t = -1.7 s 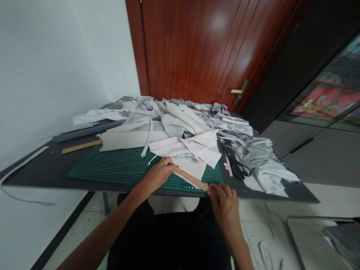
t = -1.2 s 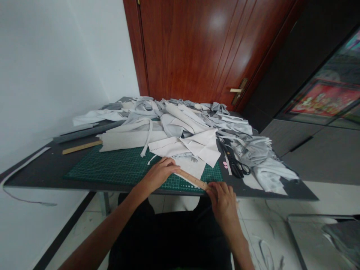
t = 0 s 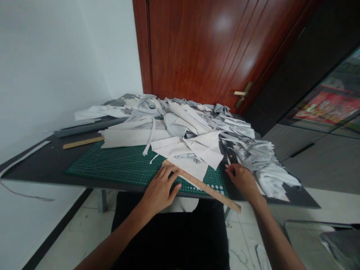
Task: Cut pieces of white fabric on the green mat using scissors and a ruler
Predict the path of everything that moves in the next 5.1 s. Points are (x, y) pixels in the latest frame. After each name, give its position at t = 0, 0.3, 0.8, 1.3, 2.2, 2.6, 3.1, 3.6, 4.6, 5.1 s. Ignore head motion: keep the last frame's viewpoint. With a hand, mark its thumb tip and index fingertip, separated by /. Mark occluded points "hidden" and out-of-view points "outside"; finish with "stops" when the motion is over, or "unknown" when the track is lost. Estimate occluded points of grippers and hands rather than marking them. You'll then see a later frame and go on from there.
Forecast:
long wooden ruler: (201, 185) (201, 185) (194, 181) (193, 182) (196, 183) (197, 184) (198, 184) (199, 184) (201, 186) (202, 186)
small pink tailor's chalk: (227, 169) (220, 167) (168, 159) (167, 160) hidden hidden hidden hidden hidden (215, 170)
right hand: (228, 169)/(228, 171) (220, 167)/(219, 169) (170, 159)/(169, 162) (168, 160)/(168, 162) (170, 164)/(174, 166) (173, 165)/(177, 167) (179, 168)/(182, 171) (184, 171)/(188, 174) (205, 183)/(206, 187) (216, 170)/(218, 171)

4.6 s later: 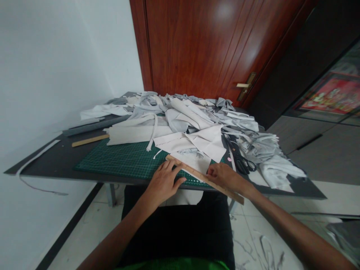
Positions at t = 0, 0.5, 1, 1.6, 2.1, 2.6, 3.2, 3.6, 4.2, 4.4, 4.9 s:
black scissors: (235, 153) (235, 153) (235, 153) (235, 153) (235, 153) (237, 154) (278, 165) (257, 179) (245, 192) (239, 194) (231, 189)
left hand: (185, 177)/(184, 165) (183, 177)/(183, 165) (183, 176)/(185, 166) (182, 176)/(183, 167) (186, 191)/(184, 167) stops
right hand: (207, 176)/(209, 179) (218, 163)/(220, 164) (207, 185)/(205, 177) (208, 185)/(204, 177) (235, 167)/(234, 164) (245, 165)/(253, 166) (291, 193)/(266, 194) (267, 198)/(271, 217) (263, 207)/(275, 223) (257, 207)/(270, 220) (249, 199)/(260, 212)

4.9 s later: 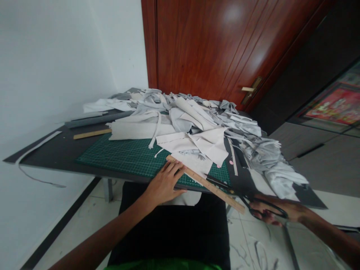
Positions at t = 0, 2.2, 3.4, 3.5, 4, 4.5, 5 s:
black scissors: (232, 192) (232, 191) (227, 193) (228, 193) (225, 191) stops
right hand: (251, 204)/(262, 218) (248, 205)/(261, 209) (239, 201)/(250, 207) (240, 202)/(251, 208) (241, 201)/(256, 207) (237, 202)/(256, 210) (234, 200)/(249, 208)

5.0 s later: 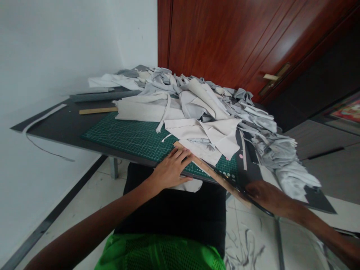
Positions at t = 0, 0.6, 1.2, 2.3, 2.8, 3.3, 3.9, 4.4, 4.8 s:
black scissors: (231, 182) (226, 177) (227, 177) (221, 170) (217, 170) (217, 168) (219, 170) (213, 165) (211, 165)
right hand: (239, 193)/(253, 202) (239, 189)/(246, 193) (241, 187)/(252, 195) (231, 184)/(251, 193) (230, 182)/(240, 189) (231, 179)/(243, 187) (234, 185)/(252, 193) (224, 179)/(242, 187) (221, 176)/(234, 182)

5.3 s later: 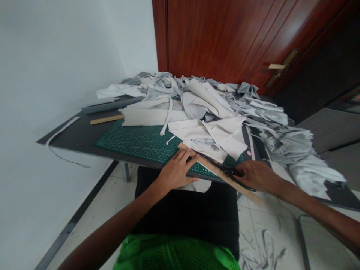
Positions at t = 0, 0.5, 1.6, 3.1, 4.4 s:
black scissors: (217, 164) (216, 162) (211, 159) (212, 159) (207, 156)
right hand: (229, 172)/(242, 179) (228, 171)/(245, 179) (224, 170)/(238, 177) (225, 169)/(239, 176) (220, 168)/(238, 174)

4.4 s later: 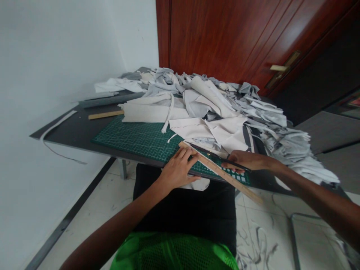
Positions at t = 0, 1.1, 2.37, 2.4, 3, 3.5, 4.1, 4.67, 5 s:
right hand: (222, 167)/(239, 173) (217, 165)/(232, 174) (214, 163)/(231, 170) (214, 163)/(231, 170) (215, 164)/(231, 171) (215, 164)/(230, 170) (216, 159)/(229, 166) stops

